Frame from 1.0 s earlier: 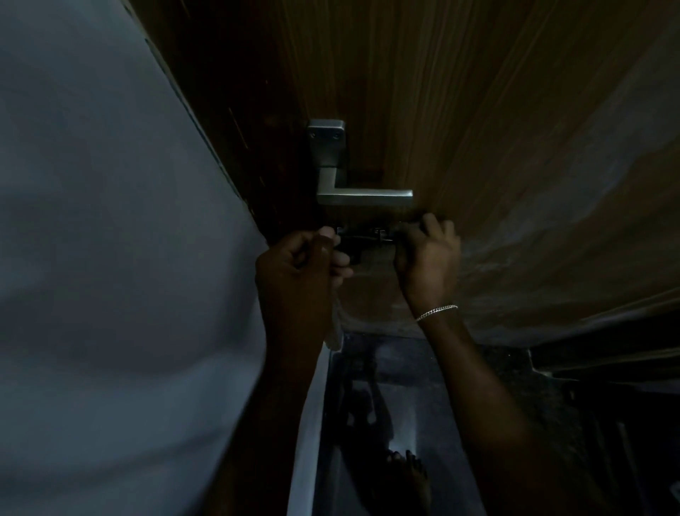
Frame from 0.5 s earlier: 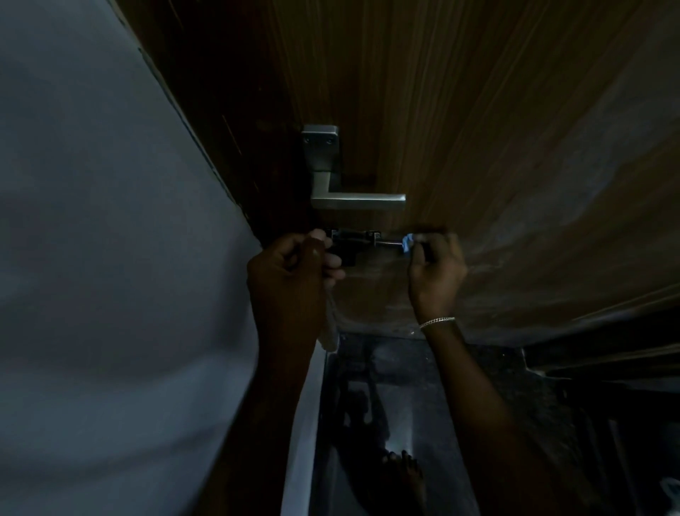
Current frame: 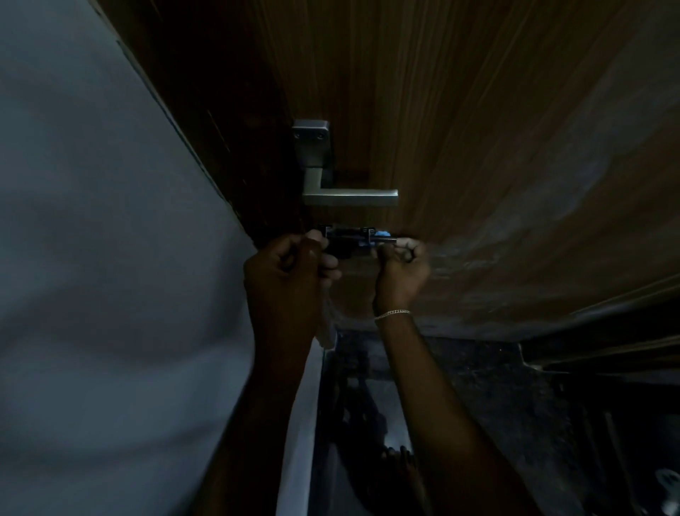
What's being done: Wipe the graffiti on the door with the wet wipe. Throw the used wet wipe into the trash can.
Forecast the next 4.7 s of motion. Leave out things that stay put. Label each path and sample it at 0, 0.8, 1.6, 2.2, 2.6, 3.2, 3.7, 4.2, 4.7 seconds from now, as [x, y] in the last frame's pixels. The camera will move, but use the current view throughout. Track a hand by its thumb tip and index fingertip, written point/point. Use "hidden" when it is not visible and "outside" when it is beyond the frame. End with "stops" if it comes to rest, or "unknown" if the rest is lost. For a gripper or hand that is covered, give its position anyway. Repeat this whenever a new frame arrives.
blue wet wipe: [381, 236] [457, 244] [412, 238] [362, 268] [351, 283] [244, 511] hidden hidden hidden
left hand: [310, 235]/[326, 241] [304, 236]/[319, 240] [323, 254]/[335, 250] [376, 269]/[364, 251] [326, 282]/[331, 281] outside unknown
right hand: [381, 250]/[394, 244] [457, 250]/[464, 246] [423, 234]/[421, 232] [382, 277]/[373, 262] [378, 272]/[376, 274] [287, 456]/[264, 440] unknown

